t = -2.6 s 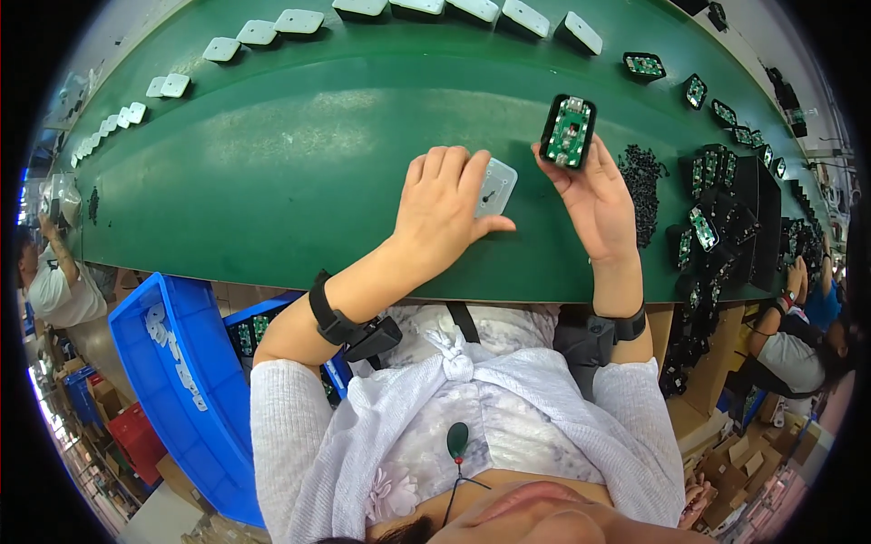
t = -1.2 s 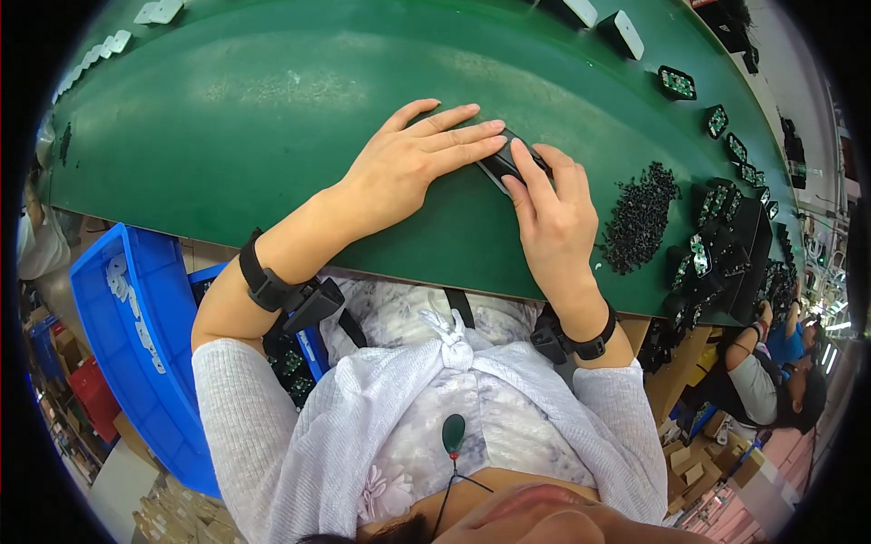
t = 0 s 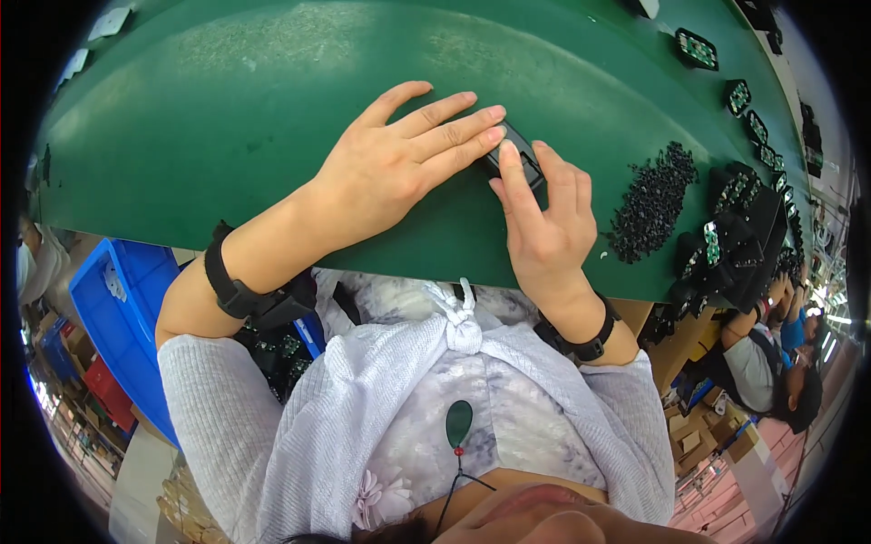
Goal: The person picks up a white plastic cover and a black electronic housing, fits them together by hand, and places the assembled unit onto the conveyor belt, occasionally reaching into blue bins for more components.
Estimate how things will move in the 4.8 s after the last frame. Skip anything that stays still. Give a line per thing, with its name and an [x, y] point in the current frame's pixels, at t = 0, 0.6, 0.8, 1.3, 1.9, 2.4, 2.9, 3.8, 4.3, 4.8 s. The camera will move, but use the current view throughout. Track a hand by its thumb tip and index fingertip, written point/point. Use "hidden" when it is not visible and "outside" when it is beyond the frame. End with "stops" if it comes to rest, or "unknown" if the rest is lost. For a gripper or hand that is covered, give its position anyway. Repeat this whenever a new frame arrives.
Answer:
black housing with circuit board: [517, 155] [549, 117] [543, 111] [532, 92] [521, 128] [513, 130] [520, 147] [511, 149] [482, 164] [495, 164]
white plastic cover: hidden [543, 140] [538, 140] [530, 122] [524, 123] [516, 125] [507, 165] [471, 166] [477, 158] [484, 150]
left hand: [444, 156]/[500, 131] [533, 134]/[521, 105] [534, 128]/[510, 113] [522, 111]/[495, 113] [523, 111]/[518, 99] [519, 118]/[516, 106] [493, 152]/[529, 114] [460, 164]/[470, 106] [409, 162]/[463, 128] [433, 179]/[477, 139]
right hand: [505, 180]/[505, 145] [551, 140]/[564, 89] [555, 132]/[547, 89] [548, 123]/[549, 82] [577, 119]/[540, 88] [565, 124]/[540, 91] [515, 175]/[546, 113] [530, 177]/[545, 133] [506, 187]/[505, 149] [519, 183]/[510, 146]

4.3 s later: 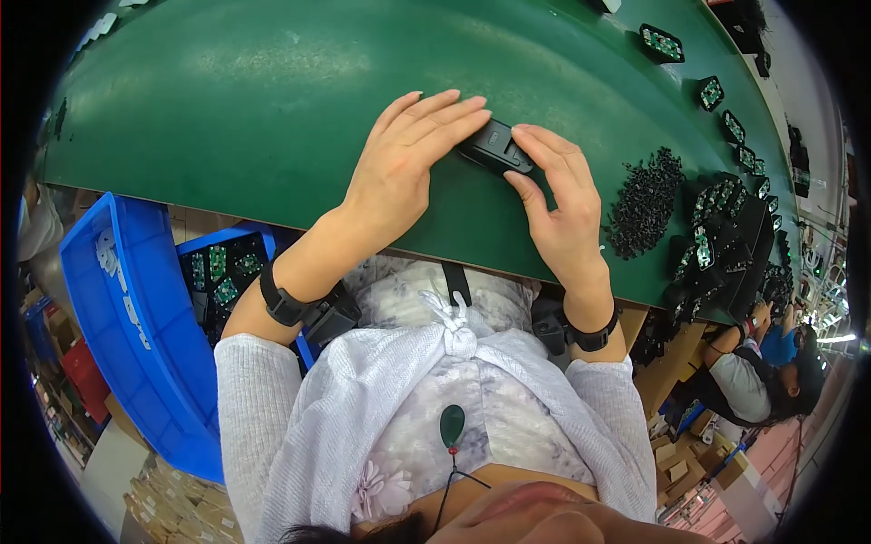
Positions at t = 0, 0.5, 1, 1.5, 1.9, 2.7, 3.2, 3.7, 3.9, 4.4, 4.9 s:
black housing with circuit board: [495, 147] [506, 149] [493, 100] [543, 83] [538, 96] [459, 119] [458, 91] [491, 68] [507, 63] [509, 69] [506, 92]
white plastic cover: [492, 141] [499, 133] [506, 125] [542, 114] [540, 100] hidden hidden [435, 76] [424, 76] [401, 71] [355, 67]
black housing with circuit board: [661, 44] [661, 44] [661, 44] [661, 44] [661, 44] [661, 44] [661, 44] [661, 44] [661, 44] [661, 44] [616, 5]
left hand: [429, 141]/[482, 114] [448, 161]/[492, 124] [483, 135]/[471, 130] [523, 123]/[512, 122] [524, 106]/[513, 113] [419, 139]/[439, 94] [455, 129]/[440, 46] [450, 90]/[427, 31] [431, 82]/[427, 30] [408, 79]/[399, 35] [327, 66]/[327, 30]
right hand: [515, 172]/[518, 133] [527, 170]/[521, 132] [521, 124]/[528, 85] [558, 111]/[562, 79] [557, 90]/[555, 70] [482, 146]/[474, 101] [492, 122]/[476, 73] [508, 98]/[497, 46] [534, 86]/[511, 46] [517, 98]/[524, 54] [611, 34]/outside

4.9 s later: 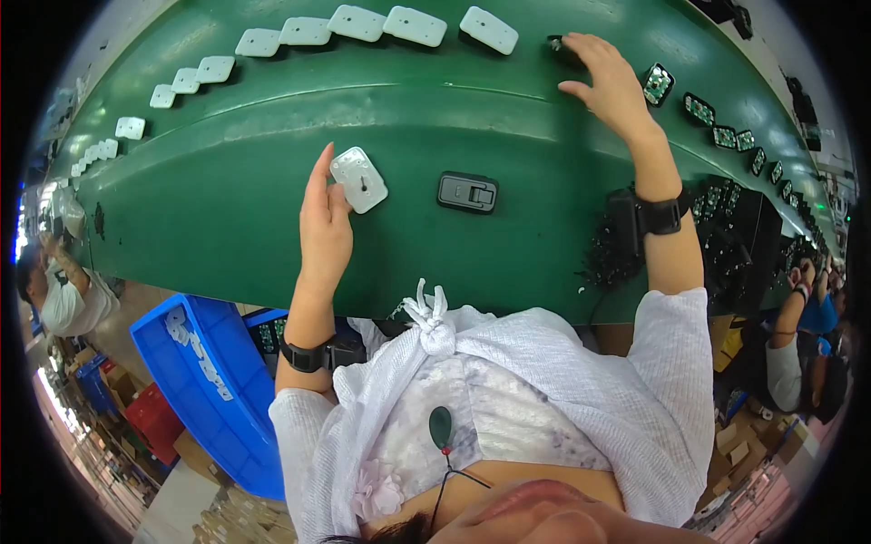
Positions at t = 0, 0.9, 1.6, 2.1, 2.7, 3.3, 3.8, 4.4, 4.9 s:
black housing with circuit board: [467, 192] [467, 192] [467, 192] [467, 192] [467, 192] [483, 193] [482, 195] [450, 214] [450, 214]
white plastic cover: [358, 180] [370, 163] hidden hidden [454, 120] [556, 59] [523, 55] [294, 217] [294, 217]
black housing with circuit board: [565, 50] [539, 87] [414, 130] [423, 110] [455, 118] [527, 42] [510, 61] [520, 39] [520, 39]
left hand: [335, 186]/[326, 152] [350, 181]/[349, 144] [378, 152]/[401, 111] [406, 126]/[401, 90] [445, 136]/[442, 119] [483, 210]/[490, 167] [482, 214]/[487, 170] [426, 212]/[393, 167] [254, 396]/[242, 397]
right hand: [571, 75]/[567, 36] [554, 98]/[548, 66] [441, 141]/[417, 108] [441, 107]/[420, 75] [469, 107]/[466, 75] [544, 50]/[535, 30] [520, 43]/[524, 19] [541, 50]/outside [262, 169]/[224, 163]

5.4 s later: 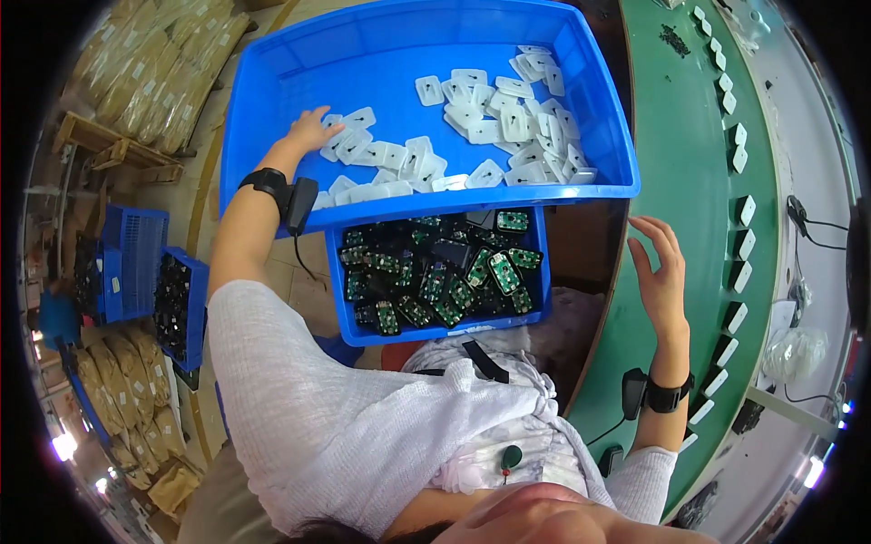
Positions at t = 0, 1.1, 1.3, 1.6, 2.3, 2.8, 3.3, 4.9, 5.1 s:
bunch of white plastic covers: hidden hidden hidden hidden [548, 161] [554, 158] [550, 155] [676, 325] [658, 374]
left hand: [341, 124]/[325, 106] [494, 113]/[458, 104] [510, 121]/[476, 119] [545, 123]/[499, 126] [588, 159]/[554, 157] [579, 141]/[559, 146] [567, 138]/[564, 134] [679, 326]/[683, 308] [659, 376]/[671, 359]
right hand: [637, 240]/[636, 217] [594, 183]/[589, 175] [606, 204]/[603, 192] [637, 268]/[636, 254] [639, 289]/[636, 280] [633, 292]/[631, 283] [631, 291]/[629, 283] [574, 335]/[578, 319] [563, 333]/[571, 319]

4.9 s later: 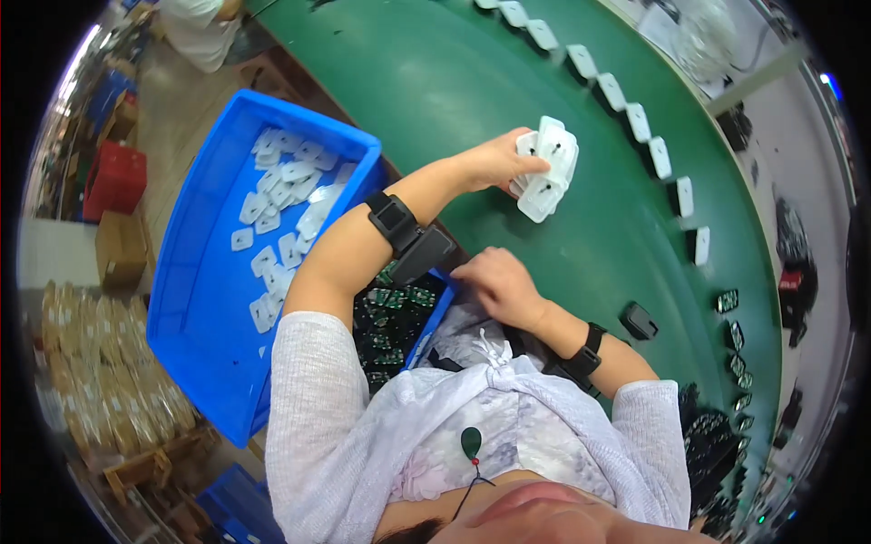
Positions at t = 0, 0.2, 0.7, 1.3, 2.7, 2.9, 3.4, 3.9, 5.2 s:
bunch of white plastic covers: [546, 169] [594, 215] [614, 248] [611, 240] stops
bunch of white plastic covers: hidden hidden hidden hidden [327, 236] [331, 218] [341, 197] [340, 199] [350, 191]
left hand: [550, 165]/[546, 144] [597, 215]/[597, 185] [601, 230]/[600, 181] [260, 279]/[245, 298] [317, 208]/[325, 223] [324, 185]/[335, 204] [337, 177]/[340, 184] [339, 168]/[336, 173] [354, 170]/[361, 173]
right hand: [479, 279]/[460, 270] [467, 289]/[453, 278] [478, 298]/[465, 286] [487, 281]/[466, 280] [487, 282]/[466, 280] [487, 283]/[467, 281] stops

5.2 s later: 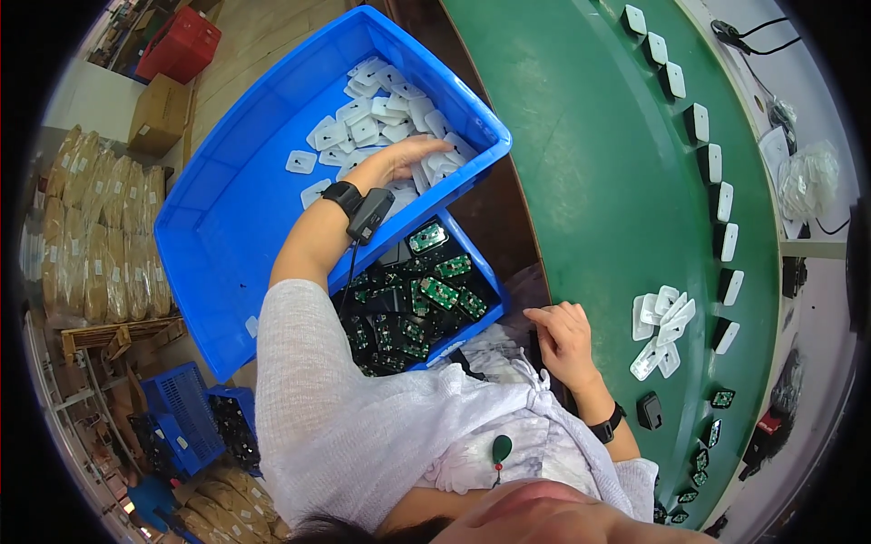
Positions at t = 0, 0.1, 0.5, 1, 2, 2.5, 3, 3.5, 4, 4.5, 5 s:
black housing with circuit board: [649, 411] [649, 411] [649, 411] [649, 411] [649, 411] [649, 411] [649, 411] [636, 423] [630, 415] [609, 416] [599, 427]
bunch of white plastic covers: [435, 160] [433, 160] [413, 156] [428, 102] [596, 208] [637, 257] stops
left hand: [452, 144]/[454, 149] [447, 145]/[451, 149] [413, 139]/[425, 140] [419, 88]/[445, 86] [631, 210]/[642, 190] [695, 318]/[679, 313] [632, 401]/[670, 401] [621, 413]/[651, 417] [625, 424]/[643, 402] [599, 442]/[625, 409] [585, 437]/[611, 421]
right hand: [542, 327]/[531, 312] [542, 327]/[531, 313] [542, 323]/[531, 312] [542, 318]/[534, 308] [587, 399]/[593, 392] [604, 440]/[612, 438] [591, 470]/[603, 466] [632, 451]/[644, 448] [624, 428]/[646, 415] [596, 425]/[621, 412] [586, 439]/[628, 405]

